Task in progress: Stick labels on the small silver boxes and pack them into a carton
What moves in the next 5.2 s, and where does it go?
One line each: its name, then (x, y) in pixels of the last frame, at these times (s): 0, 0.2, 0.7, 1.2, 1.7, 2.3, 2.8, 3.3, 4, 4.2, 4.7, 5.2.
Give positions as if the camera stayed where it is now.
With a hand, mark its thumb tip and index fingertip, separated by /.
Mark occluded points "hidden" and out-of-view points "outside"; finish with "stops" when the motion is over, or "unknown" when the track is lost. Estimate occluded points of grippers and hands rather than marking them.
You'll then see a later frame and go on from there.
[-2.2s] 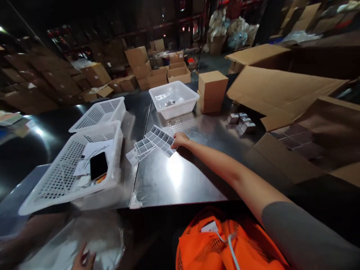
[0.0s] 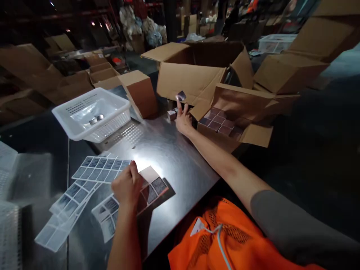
glossy label sheet: (130, 201) (138, 204) (141, 204) (141, 204) (141, 204) (141, 204) (126, 204) (129, 199) (151, 196) stops
small silver box: (182, 120) (176, 124) (152, 163) (163, 166) (163, 167) (157, 164) (136, 160) (135, 163) (159, 167) (161, 169) stops
printed square label: (181, 97) (181, 100) (160, 142) (163, 162) (163, 163) (158, 161) (135, 157) (133, 161) hidden hidden hidden hidden
printed square label: hidden hidden hidden hidden hidden (168, 196) (159, 193) (151, 189) (162, 162) stops
left hand: (132, 163)/(136, 175) (139, 162)/(142, 166) (151, 170)/(143, 156) (159, 171)/(155, 159) (161, 172)/(157, 159) (156, 169)/(149, 157) (139, 165)/(128, 160) (138, 167)/(128, 164) (162, 172)/(151, 159) (163, 173)/(153, 159) stops
right hand: (176, 119)/(177, 104) (169, 126)/(174, 108) (163, 157)/(166, 143) (164, 159)/(165, 142) (164, 160)/(166, 144) (164, 156)/(170, 139) (157, 179)/(152, 177) (159, 178)/(153, 180) (166, 155)/(167, 141) (166, 158)/(168, 142) stops

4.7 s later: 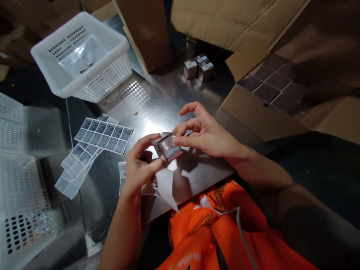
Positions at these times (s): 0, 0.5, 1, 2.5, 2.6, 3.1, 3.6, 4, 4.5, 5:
glossy label sheet: (151, 182) (151, 182) (151, 182) (135, 182) (135, 182) (130, 174) (138, 171) (137, 170) (144, 174) (154, 173)
small silver box: (206, 70) (206, 70) (206, 70) (206, 70) (206, 70) (206, 70) (206, 70) (206, 70) (207, 70) (152, 136)
printed square label: hidden hidden hidden hidden hidden hidden hidden (130, 117) (220, 32) (145, 101)
left hand: (170, 157)/(159, 137) (169, 156)/(159, 137) (168, 157)/(158, 138) (148, 141)/(142, 124) (148, 141)/(143, 124) (122, 135)/(127, 134) (126, 135)/(132, 140) (127, 137)/(130, 140) (136, 138)/(135, 141) (158, 150)/(135, 125)
right hand: (173, 142)/(181, 116) (173, 143)/(181, 117) (172, 143)/(181, 117) (260, 103)/(262, 87) (198, 145)/(194, 117) (145, 149)/(144, 147) (153, 148)/(152, 151) (150, 138)/(136, 118) (201, 72)/(214, 46) (156, 132)/(152, 107)

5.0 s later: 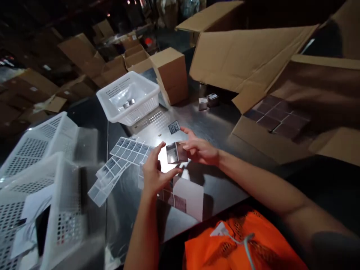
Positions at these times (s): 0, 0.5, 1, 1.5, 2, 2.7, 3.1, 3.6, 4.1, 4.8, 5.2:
glossy label sheet: (172, 193) (172, 193) (172, 193) (172, 193) (172, 193) (172, 193) (172, 193) (160, 172) (169, 177) (180, 183) (180, 183)
small silver box: (176, 152) (178, 160) (179, 152) (178, 157) (184, 157) (185, 158) (184, 158) (151, 147) (157, 152) (178, 158) (177, 157)
printed square label: (174, 127) (180, 128) (185, 135) (188, 153) (185, 159) (186, 159) (184, 158) (150, 145) hidden hidden hidden
left hand: (180, 164)/(163, 143) (179, 168)/(175, 151) (180, 162)/(168, 146) (179, 163)/(172, 150) (181, 165)/(176, 152) (181, 165)/(175, 153) (182, 166)/(175, 153) (158, 152)/(142, 147) (161, 154)/(149, 147) (180, 166)/(169, 150) (179, 165)/(171, 147)
right hand: (182, 148)/(177, 131) (185, 151)/(185, 129) (178, 155)/(190, 137) (191, 148)/(192, 142) (186, 155)/(189, 136) (186, 154)/(190, 137) (184, 154)/(191, 136) (176, 179)/(170, 171) unknown

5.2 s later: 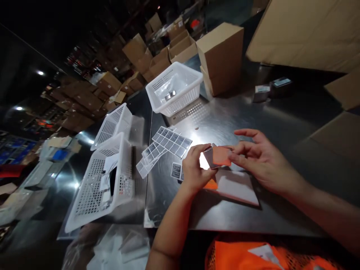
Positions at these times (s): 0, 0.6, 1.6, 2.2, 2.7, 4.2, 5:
glossy label sheet: (217, 182) (217, 182) (217, 182) (217, 182) (217, 182) (198, 170) (202, 169)
small silver box: (215, 157) (214, 158) (219, 161) (222, 160) (234, 163) outside outside
left hand: (216, 165)/(209, 145) (214, 164)/(206, 147) (218, 166)/(214, 150) (223, 167)/(219, 150) (225, 174)/(217, 147) (188, 147)/(189, 141) (191, 147)/(191, 153)
right hand: (225, 153)/(235, 135) (226, 157)/(235, 136) (225, 157)/(234, 139) (223, 157)/(235, 139) (247, 180)/(235, 152) (205, 166)/(200, 161) (211, 160)/(209, 159)

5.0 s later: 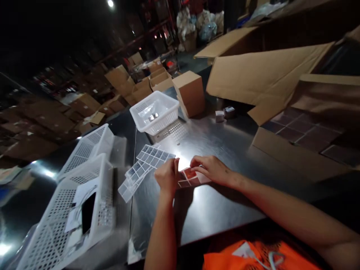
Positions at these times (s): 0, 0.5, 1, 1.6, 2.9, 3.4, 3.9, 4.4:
glossy label sheet: (184, 178) (178, 183) (195, 190) (209, 203) (209, 203) (187, 186) (190, 182) (209, 207)
small silver box: (219, 116) (219, 116) (208, 121) (197, 165) (203, 169) (177, 155) (179, 158) (200, 167)
printed square label: hidden (182, 168) (205, 102) (210, 142) (204, 166) (177, 153) hidden hidden
printed square label: hidden hidden hidden hidden (207, 205) (206, 193) (206, 180) (205, 168)
left hand: (174, 158)/(175, 165) (168, 158)/(169, 164) (178, 160)/(180, 161) (198, 171)/(191, 157) (204, 177)/(198, 161) (182, 162)/(169, 153) (181, 158)/(172, 153) (203, 174)/(187, 164)
right hand: (191, 168)/(189, 167) (187, 169)/(188, 168) (208, 123)/(203, 104) (216, 154)/(220, 145) (205, 163)/(210, 149) (198, 185)/(193, 175) (202, 194)/(200, 197) (208, 161)/(207, 146)

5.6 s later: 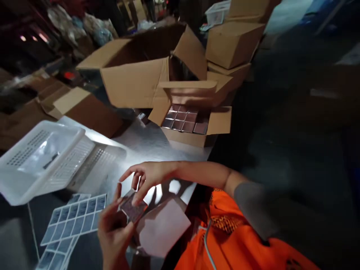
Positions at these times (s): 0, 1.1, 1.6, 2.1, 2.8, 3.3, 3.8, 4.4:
glossy label sheet: (157, 230) (133, 214) (128, 222) (135, 211) (129, 219) (130, 219) (138, 213) (150, 222)
small silver box: (133, 206) (201, 123) hidden hidden hidden hidden hidden hidden
small silver box: (142, 119) (142, 119) (142, 119) (142, 119) (142, 119) (142, 119) (132, 117) (115, 181)
printed square label: hidden hidden hidden hidden hidden (115, 212) (120, 120) (119, 167)
left hand: (139, 213)/(119, 202) (80, 217)/(80, 207) (91, 217)/(94, 200) (85, 216)/(95, 205) (93, 210)/(97, 203) (92, 207)/(97, 204) (100, 205)/(101, 201) (116, 200)/(104, 194)
right hand: (140, 208)/(125, 183) (190, 130)/(204, 125) (119, 217)/(108, 216) (119, 205)/(114, 202) (124, 211)/(121, 204) (116, 206)/(120, 203) (121, 123)/(122, 117) (115, 193)/(111, 174)

